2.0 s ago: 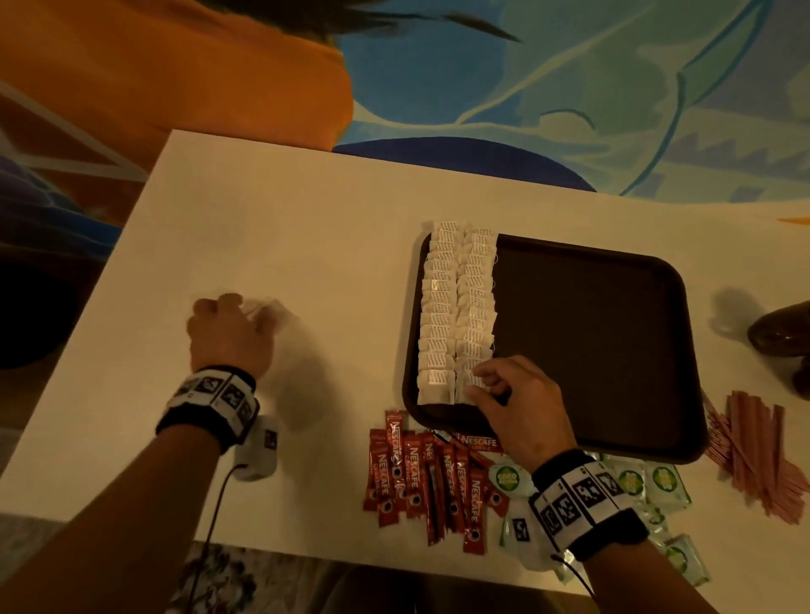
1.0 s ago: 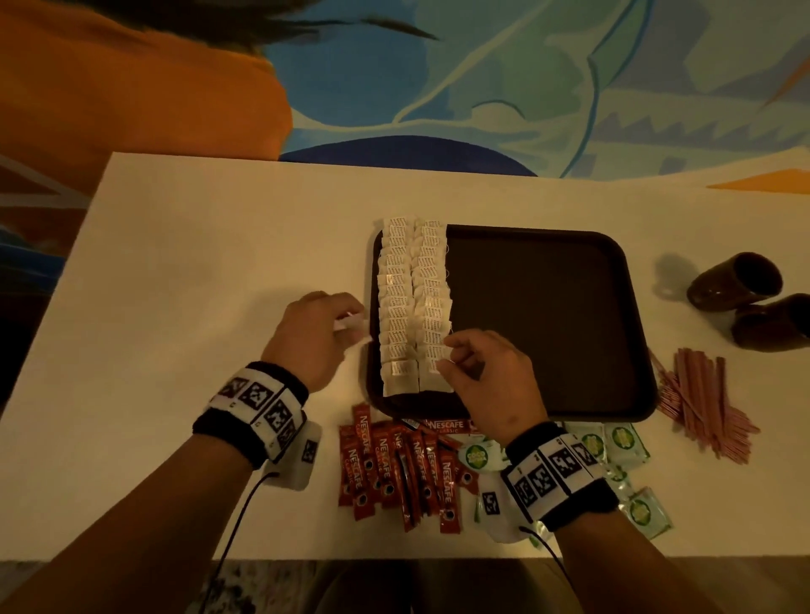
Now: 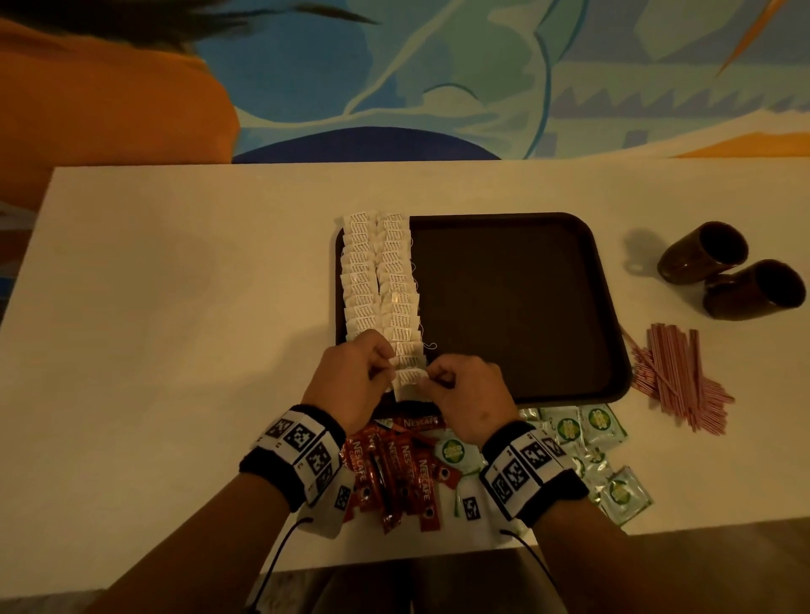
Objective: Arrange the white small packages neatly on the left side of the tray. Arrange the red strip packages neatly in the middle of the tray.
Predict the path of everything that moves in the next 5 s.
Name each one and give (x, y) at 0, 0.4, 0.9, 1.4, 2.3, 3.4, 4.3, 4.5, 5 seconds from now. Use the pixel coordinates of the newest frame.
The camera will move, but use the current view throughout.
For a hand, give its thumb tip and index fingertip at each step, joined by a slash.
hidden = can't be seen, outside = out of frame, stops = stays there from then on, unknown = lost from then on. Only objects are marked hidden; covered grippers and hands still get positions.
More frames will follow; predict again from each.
large bunch of red Nescafe sticks: (395, 472) (395, 472) (395, 472) (395, 472) (395, 472) (395, 472) (365, 456) stops
left hand: (392, 373)/(392, 359) (403, 392)/(403, 377) (400, 394)/(396, 386) (389, 381)/(390, 377) (370, 361)/(368, 314) (312, 485)/(311, 464) (351, 474)/(311, 467) (359, 461)/(314, 461) (359, 455)/(324, 456)
right hand: (418, 375)/(422, 381) (422, 385)/(421, 370) (418, 391)/(415, 372) (420, 362)/(433, 335) (391, 314)/(402, 297) (527, 492)/(520, 473) (375, 487)/(392, 466) (368, 480)/(381, 461) (369, 477)/(380, 445)

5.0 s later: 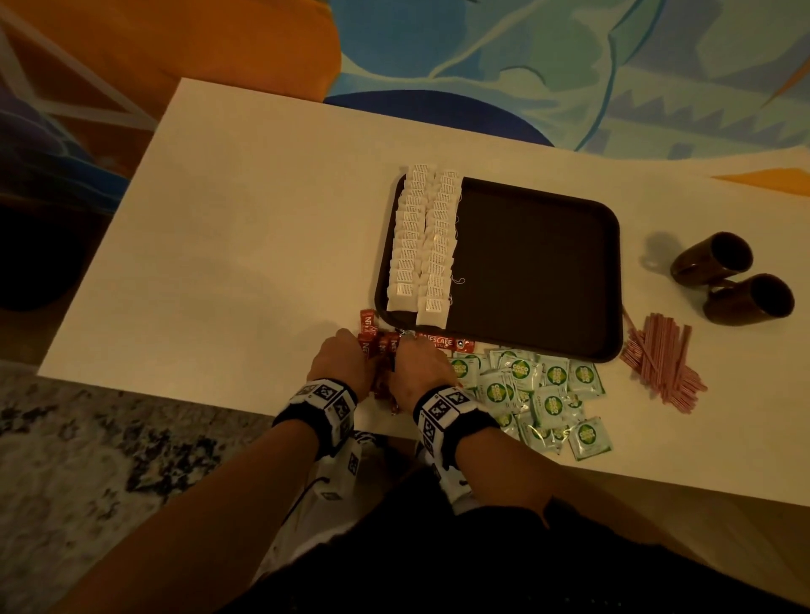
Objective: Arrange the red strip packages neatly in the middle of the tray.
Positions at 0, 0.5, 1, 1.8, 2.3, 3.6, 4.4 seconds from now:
small bunch of red Nescafe sticks: hidden (370, 336) (347, 315) (464, 279) (477, 229) (438, 210) (432, 217)
red Nescafe stick: hidden hidden hidden hidden (499, 235) (479, 203) (480, 194)
large bunch of red Nescafe sticks: (382, 358) (384, 361) (398, 367) (414, 366) stops
left hand: (382, 353)/(353, 349) (371, 354)/(353, 348) (353, 343)/(339, 335) (479, 272)/(479, 267) (498, 230)/(494, 228) (454, 211)/(445, 200) (446, 220)/(440, 209)
right hand: (388, 367)/(400, 349) (403, 363)/(403, 351) (416, 339)/(415, 334) (477, 276)/(480, 263) (495, 262)/(505, 246) (490, 219)/(483, 211) (486, 215)/(482, 195)

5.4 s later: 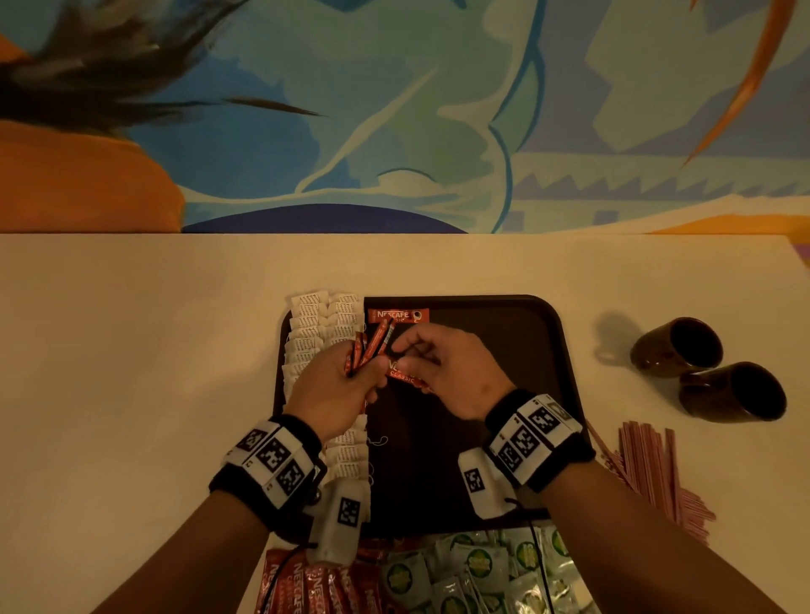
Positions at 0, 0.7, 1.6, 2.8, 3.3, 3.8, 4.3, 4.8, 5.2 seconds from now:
small bunch of red Nescafe sticks: (368, 347) (329, 338) (330, 343) (349, 354) (366, 376) (345, 359) (338, 355) (354, 368) (336, 366)
red Nescafe stick: (405, 376) (394, 345) (392, 335) (397, 331) stops
red Nescafe stick: hidden hidden hidden (359, 340) (397, 366) (395, 355) (407, 357) (407, 398) (391, 367)
left hand: (383, 353)/(383, 366) (344, 341)/(350, 345) (347, 344)/(349, 347) (363, 354)/(369, 359) (389, 378)/(393, 375) (374, 358)/(381, 354) (382, 362)/(379, 344) (404, 382)/(396, 371) (388, 371)/(381, 371)
right hand: (401, 362)/(396, 351) (416, 341)/(417, 331) (406, 357)/(396, 334) (394, 348)/(392, 312) (408, 351)/(408, 352) (424, 350)/(419, 343) (433, 355)/(430, 341) (406, 367)/(403, 323) (417, 375)/(419, 361)

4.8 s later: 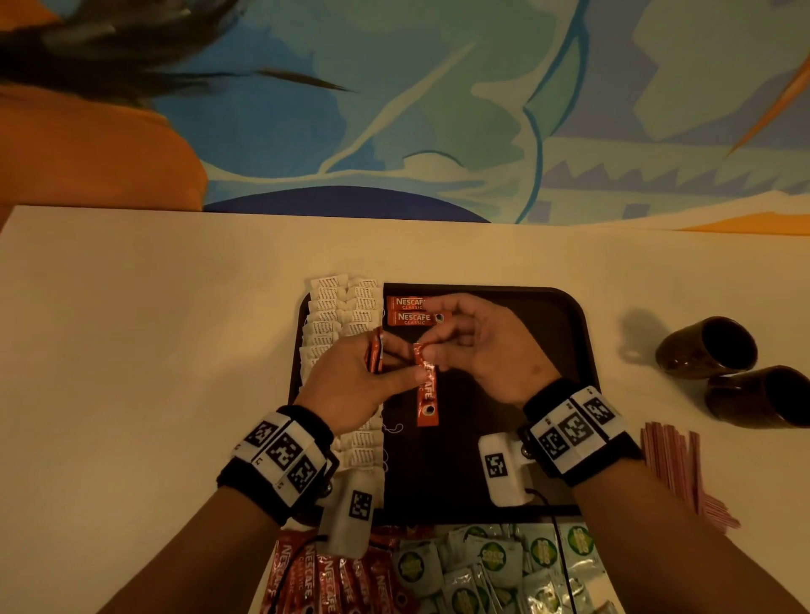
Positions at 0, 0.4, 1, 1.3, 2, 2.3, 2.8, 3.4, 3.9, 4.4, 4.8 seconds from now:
small bunch of red Nescafe sticks: (375, 352) (356, 350) (318, 353) (320, 353) (327, 355) (329, 359) (360, 390) hidden hidden hidden hidden
red Nescafe stick: (427, 385) (411, 353) (409, 342) (413, 332) (417, 332) stops
red Nescafe stick: hidden hidden hidden hidden hidden hidden hidden (413, 346) (438, 365) (429, 361) (422, 351)
red Nescafe stick: hidden hidden hidden hidden hidden hidden hidden (365, 388) (385, 358) hidden hidden
left hand: (425, 369)/(416, 357) (408, 357)/(401, 356) (366, 356)/(361, 350) (367, 356)/(363, 352) (372, 357)/(369, 354) (375, 362)/(372, 359) (378, 364)/(385, 346) (401, 346)/(409, 341) (431, 366)/(431, 354) (416, 358)/(410, 352) (393, 358)/(404, 350)
right hand: (427, 354)/(425, 309) (437, 363)/(440, 349) (424, 355)/(416, 339) (430, 349)/(421, 328) (442, 334)/(446, 308) (437, 340)/(439, 312) (383, 383)/(388, 360) (427, 378)/(429, 367) (460, 364)/(461, 334) (451, 355)/(456, 351) (446, 343)/(452, 349)

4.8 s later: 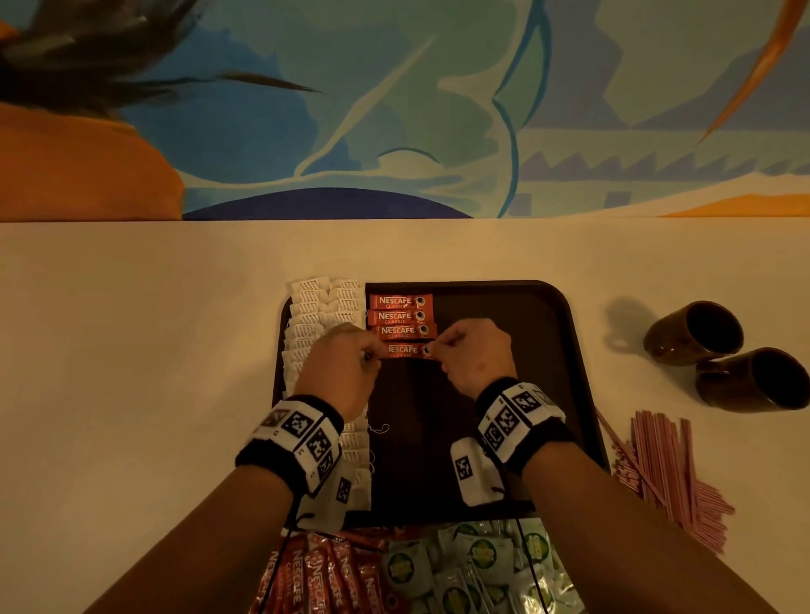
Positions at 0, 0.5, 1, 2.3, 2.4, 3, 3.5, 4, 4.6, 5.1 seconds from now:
left hand: (375, 357)/(386, 349) (373, 369)/(391, 352) (370, 370)/(387, 311) (387, 366)/(392, 353) (387, 365)/(391, 349) (354, 363)/(363, 351) (299, 492)/(308, 485) (314, 602)/(259, 551) (301, 570)/(281, 541) (295, 571)/(285, 547)
right hand: (430, 340)/(436, 346) (424, 334)/(439, 335) (380, 380)/(386, 361) (432, 344)/(441, 333) (430, 343)/(441, 323) (431, 348)/(441, 329) (332, 487)/(325, 474) (330, 613)/(365, 546) (332, 613)/(353, 547) (331, 599)/(347, 541)

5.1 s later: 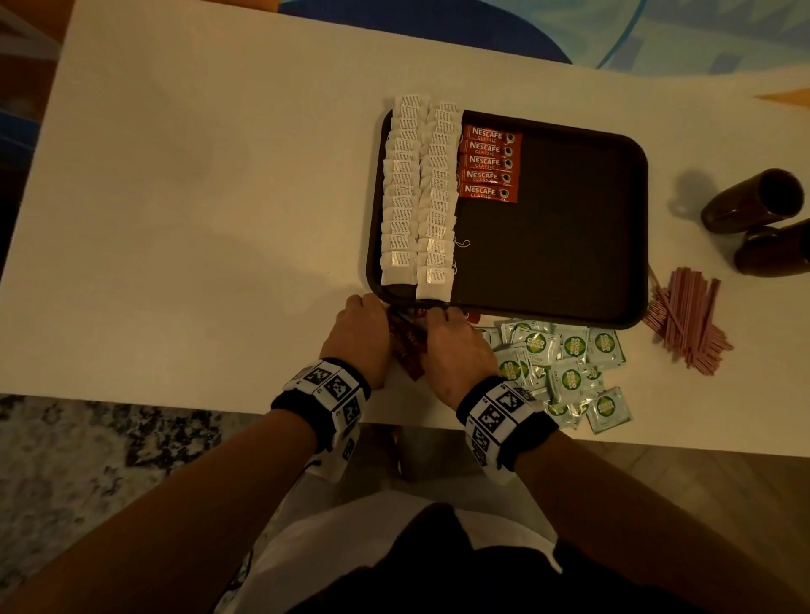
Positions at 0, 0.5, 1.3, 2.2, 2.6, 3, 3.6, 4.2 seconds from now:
large bunch of red Nescafe sticks: (408, 338) (406, 336) (473, 260) (484, 232) (464, 228) (459, 222) (444, 210) (412, 215)
red Nescafe stick: hidden hidden hidden (523, 202) (518, 201) (514, 200) (498, 188) (486, 207)
left hand: (386, 335)/(377, 320) (387, 332)/(373, 315) (441, 244)/(450, 237) (513, 178)/(512, 180) (504, 181)/(497, 182) (501, 188)/(490, 173) (475, 172)/(463, 168) (446, 179)/(433, 177)
right hand: (418, 353)/(430, 320) (425, 343)/(430, 318) (492, 239)/(492, 226) (507, 205)/(513, 200) (516, 211)/(522, 197) (537, 200)/(542, 189) (534, 184)/(524, 196) (508, 202)/(520, 212)

